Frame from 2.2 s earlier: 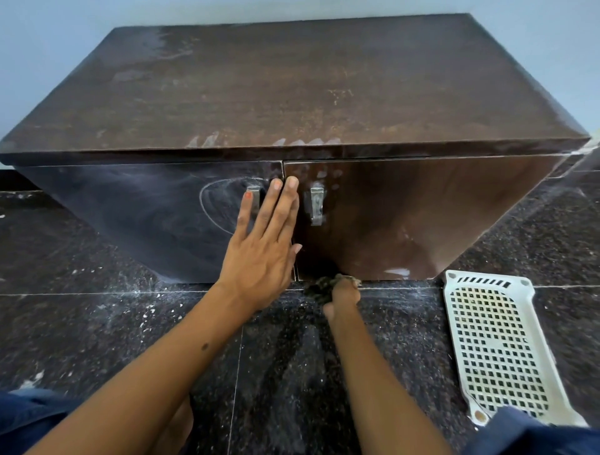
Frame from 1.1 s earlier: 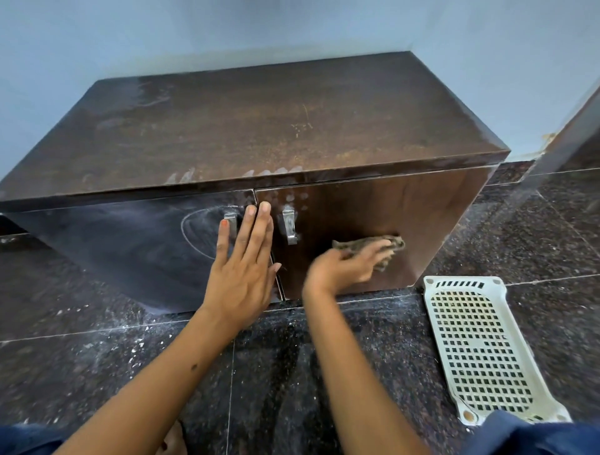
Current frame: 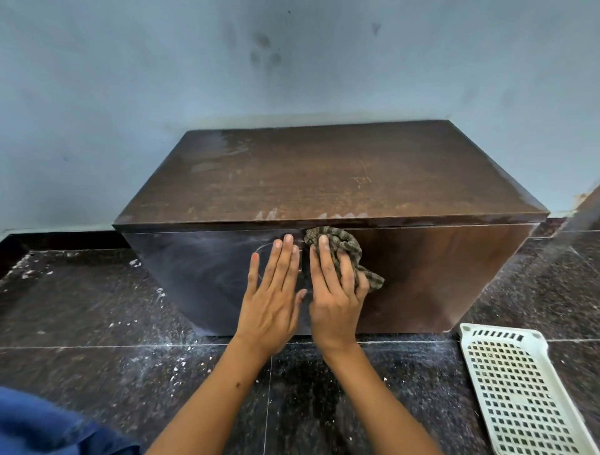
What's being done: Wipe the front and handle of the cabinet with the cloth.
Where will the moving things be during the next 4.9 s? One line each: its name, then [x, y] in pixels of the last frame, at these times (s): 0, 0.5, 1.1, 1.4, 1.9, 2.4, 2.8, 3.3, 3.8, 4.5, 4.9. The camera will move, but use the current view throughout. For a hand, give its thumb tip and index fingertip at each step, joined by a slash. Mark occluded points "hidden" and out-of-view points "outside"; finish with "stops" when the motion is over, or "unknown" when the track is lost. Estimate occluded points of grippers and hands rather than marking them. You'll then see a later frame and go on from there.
dark checked cloth: [341, 250] [323, 282] [347, 282] [316, 277] [314, 274] [316, 269] [365, 307] [358, 250] [348, 258] [324, 234] [323, 235]
left hand: [301, 286]/[291, 248] [282, 300]/[268, 261] [295, 291]/[286, 247] [280, 280]/[271, 237] [258, 288]/[247, 249] [271, 285]/[260, 246] [299, 293]/[290, 254] [309, 304]/[301, 261] [302, 298]/[296, 257] [271, 256]/[306, 258] [260, 253]/[291, 259]
right hand: [317, 272]/[317, 245] [297, 303]/[323, 272] [335, 294]/[361, 281] [309, 288]/[328, 274] [311, 289]/[337, 264] [305, 292]/[332, 259] [354, 332]/[377, 304] [348, 275]/[349, 248] [325, 284]/[326, 260] [310, 267]/[317, 237] [309, 261]/[309, 238]

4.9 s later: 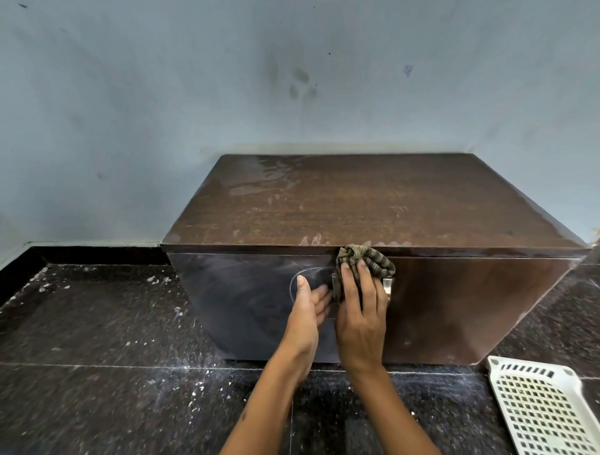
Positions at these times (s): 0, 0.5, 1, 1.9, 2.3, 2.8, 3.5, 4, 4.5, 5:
dark checked cloth: [364, 262] [362, 285] [363, 297] [315, 267] [359, 273] [316, 282] [307, 291] [311, 293] [309, 295] [307, 285]
left hand: [301, 278]/[326, 284] [306, 275]/[332, 285] [309, 275]/[333, 285] [257, 257]/[248, 251] [259, 276]/[231, 242] [275, 283]/[249, 244] [268, 285]/[244, 243] [285, 299]/[265, 256] [280, 304]/[260, 265] [298, 306]/[279, 266]
right hand: [350, 287]/[349, 263] [344, 314]/[349, 283] [343, 335]/[347, 299] [295, 300]/[289, 270] [330, 327]/[343, 276] [270, 321]/[305, 283] [285, 307]/[324, 279] [287, 345]/[294, 298] [292, 342]/[296, 297] [279, 319]/[283, 287]

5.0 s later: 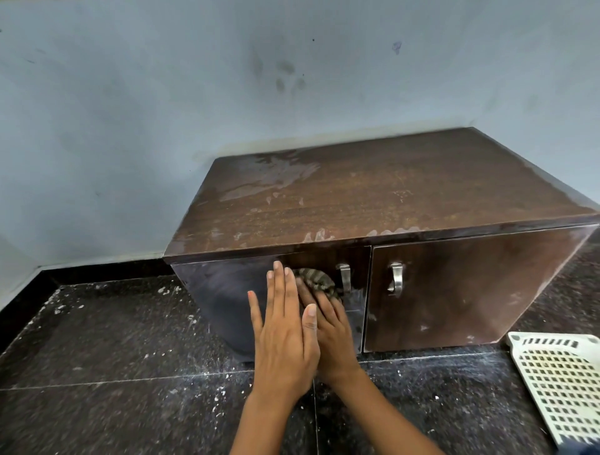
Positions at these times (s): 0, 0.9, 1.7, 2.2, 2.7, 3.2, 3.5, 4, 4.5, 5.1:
dark checked cloth: [316, 281] [365, 270] [370, 307] [365, 315] [361, 322] [365, 306] [392, 337] [417, 343] [462, 308] [483, 289]
left hand: [308, 306]/[285, 266] [340, 314]/[323, 272] [338, 308]/[326, 272] [336, 308]/[325, 271] [335, 303]/[325, 270] [336, 305]/[325, 271] [339, 307]/[326, 273] [352, 313]/[325, 274] [370, 304]/[332, 273] [369, 307]/[333, 271]
right hand: [291, 319]/[292, 287] [340, 295]/[355, 267] [335, 314]/[365, 294] unknown

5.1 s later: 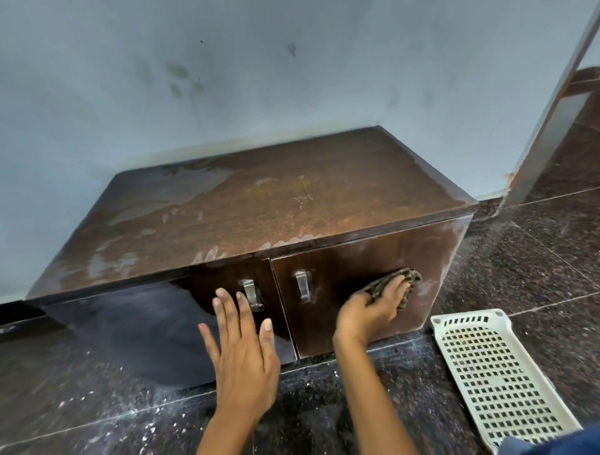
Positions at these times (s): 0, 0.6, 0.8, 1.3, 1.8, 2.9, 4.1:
dark checked cloth: [390, 285] [222, 273] [200, 280] [147, 301] [142, 295] [157, 314] [173, 327]
left hand: [265, 325]/[234, 290] [139, 323]/[120, 289] [90, 312]/[51, 289] [15, 320]/[57, 300] [4, 325]/[64, 302] [6, 342]/[64, 326] outside/[64, 304]
right hand: [367, 301]/[402, 279] [210, 321]/[210, 279] [209, 323]/[186, 288] [144, 340]/[117, 316] [137, 330]/[111, 307] [157, 344]/[136, 328] [180, 361]/[139, 354]

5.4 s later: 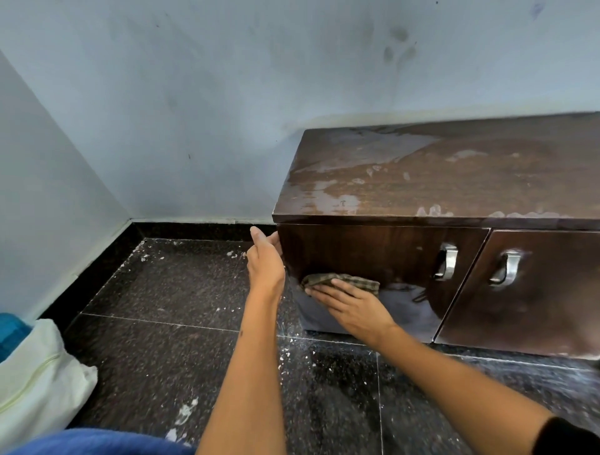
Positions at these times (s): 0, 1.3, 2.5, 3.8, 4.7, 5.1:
dark checked cloth: [340, 282] [348, 303] [323, 317] [365, 247] [400, 296] [395, 283]
left hand: [252, 228]/[281, 231] [262, 258]/[285, 264] [258, 255]/[286, 260] [308, 268]/[283, 254] [354, 277]/[351, 238] [356, 273]/[351, 237]
right hand: [338, 308]/[313, 288] [348, 329]/[325, 310] [322, 347]/[301, 331] [357, 274]/[337, 255] [375, 296]/[409, 288] [381, 279]/[417, 275]

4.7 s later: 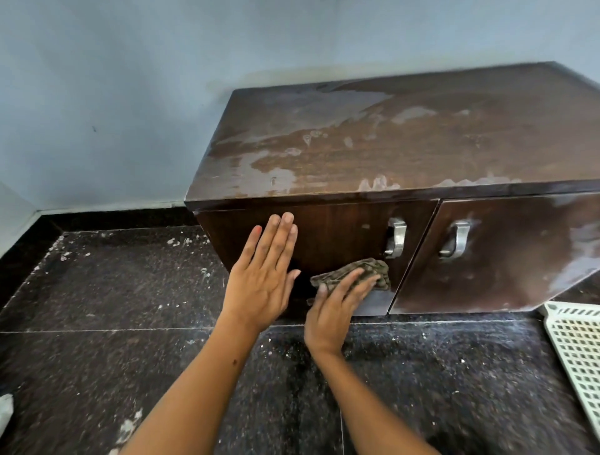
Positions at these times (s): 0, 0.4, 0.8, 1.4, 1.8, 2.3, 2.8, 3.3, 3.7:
dark checked cloth: [351, 277] [343, 266] [360, 301] [366, 307] [366, 287] [337, 302] [372, 315] [337, 307] [333, 308]
left hand: [297, 264]/[289, 220] [300, 259]/[289, 219] [313, 258]/[307, 218] [317, 261]/[315, 222] stops
right hand: [325, 280]/[360, 267] [327, 264]/[366, 255] [376, 295]/[379, 299] [388, 303]/[368, 290] [381, 282]/[392, 288] [353, 300]/[340, 289] [382, 315]/[376, 305] [347, 305]/[364, 302] [341, 303]/[333, 294]

